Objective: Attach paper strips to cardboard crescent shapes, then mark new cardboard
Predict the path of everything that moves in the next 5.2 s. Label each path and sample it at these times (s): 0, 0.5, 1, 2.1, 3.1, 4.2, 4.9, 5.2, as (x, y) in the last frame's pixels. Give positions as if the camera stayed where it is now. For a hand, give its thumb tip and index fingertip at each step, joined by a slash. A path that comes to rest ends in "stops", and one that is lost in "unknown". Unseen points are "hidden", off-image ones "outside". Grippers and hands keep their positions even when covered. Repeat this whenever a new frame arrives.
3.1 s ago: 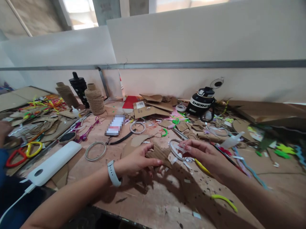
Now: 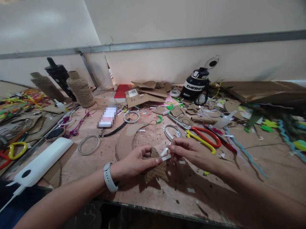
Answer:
small white paper strip: (166, 158) (165, 154) (163, 153) (163, 153) (164, 154) (163, 157) (172, 161) (166, 162)
left hand: (165, 161)/(165, 156) (164, 158)/(163, 155) (163, 156)/(160, 155) (163, 155)/(160, 156) (165, 156)/(159, 157) (164, 159)/(159, 160) (165, 166)/(161, 166) (165, 164)/(164, 163)
right hand: (167, 146)/(172, 155) (169, 148)/(171, 152) (168, 151)/(171, 153) (167, 149)/(173, 151) (167, 150)/(171, 153) (164, 152)/(167, 157) (164, 163)/(170, 170) (166, 157)/(173, 170)

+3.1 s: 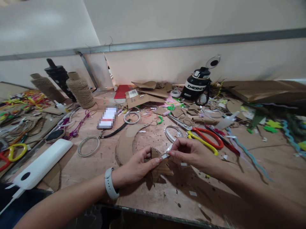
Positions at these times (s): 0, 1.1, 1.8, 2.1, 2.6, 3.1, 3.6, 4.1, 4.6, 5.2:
cardboard star with twine on one side: (159, 165) (159, 166) (162, 169) (162, 172) (162, 169) (162, 171) (160, 164) (158, 160) (160, 165) (159, 160)
small white paper strip: (165, 156) (163, 160) (173, 163) (167, 165) (167, 161) (166, 159) (169, 157) (167, 154) (172, 158) (169, 152)
left hand: (166, 159)/(160, 159) (165, 162)/(160, 162) (166, 169)/(162, 169) (166, 168)/(165, 165) (164, 161)/(163, 157) (168, 172)/(165, 168) (164, 162)/(157, 155) (163, 159)/(166, 155) (167, 167)/(169, 163) (161, 160)/(166, 155)
right hand: (168, 152)/(172, 155) (165, 154)/(168, 159) (165, 166)/(171, 173) (167, 160)/(175, 173) (169, 156)/(176, 169) (165, 161)/(176, 173) (170, 151)/(175, 167) (169, 148)/(176, 162) (164, 157)/(173, 166) (171, 146)/(176, 161)

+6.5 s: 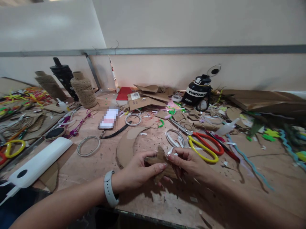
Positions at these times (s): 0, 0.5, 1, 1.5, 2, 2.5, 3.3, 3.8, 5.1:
cardboard star with twine on one side: (162, 163) (160, 155) (170, 161) (169, 166) (165, 166) (157, 151) (147, 151) stops
left hand: (170, 165)/(170, 162) (161, 161)/(166, 154) (159, 171)/(173, 155) (157, 172)/(174, 156) (169, 171)/(171, 151) (161, 138)/(162, 140) (155, 135)/(152, 135) (155, 137)/(152, 138) (158, 138)/(152, 138)
right hand: (166, 157)/(172, 165) (175, 147)/(174, 158) (175, 146)/(178, 162) (173, 150)/(178, 162) (171, 155)/(179, 168) (162, 126)/(165, 140) (156, 138)/(157, 147) (158, 138)/(158, 151) (156, 139)/(157, 148)

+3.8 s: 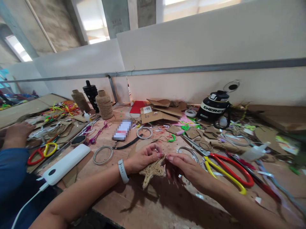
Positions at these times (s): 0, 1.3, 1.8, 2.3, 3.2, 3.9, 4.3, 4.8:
right hand: (166, 156)/(166, 170) (164, 156)/(165, 167) (163, 156)/(165, 164) (164, 157)/(165, 165) stops

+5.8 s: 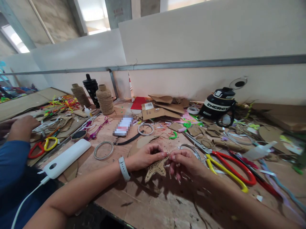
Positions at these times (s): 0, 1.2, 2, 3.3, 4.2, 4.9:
cardboard star with twine on one side: (156, 168) (156, 164) (161, 157) (160, 156) (158, 160) (159, 163)
small white paper strip: hidden hidden (170, 151) (166, 147) (161, 155) (159, 159)
left hand: (170, 155)/(165, 157) (168, 151)/(164, 156) (166, 155)/(169, 153) (166, 149)/(164, 148) (163, 144)/(161, 152) (167, 148)/(160, 154)
right hand: (168, 156)/(166, 165) (169, 155)/(167, 162) (172, 151)/(170, 156) (164, 157)/(160, 153) (162, 163)/(162, 166) (160, 164)/(159, 167)

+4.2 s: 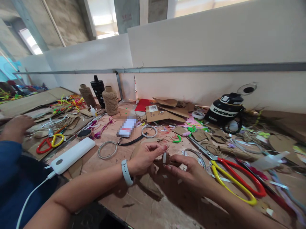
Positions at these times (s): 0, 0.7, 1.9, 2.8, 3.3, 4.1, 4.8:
cardboard star with twine on one side: (162, 163) (162, 166) (171, 156) (173, 155) (174, 157) (170, 157) (168, 155)
small white paper strip: (164, 158) (162, 162) hidden hidden hidden (169, 146) (172, 148)
left hand: (168, 147)/(164, 155) (171, 151)/(164, 157) (168, 147)/(172, 157) (169, 147)/(170, 156) (170, 149)/(170, 156) (165, 141)/(164, 145) (172, 161)/(169, 140)
right hand: (165, 166)/(165, 169) (163, 167)/(162, 170) (181, 153)/(171, 144) (177, 154)/(168, 147) (176, 158)/(168, 150) (172, 155)/(168, 147) (175, 150)/(173, 150)

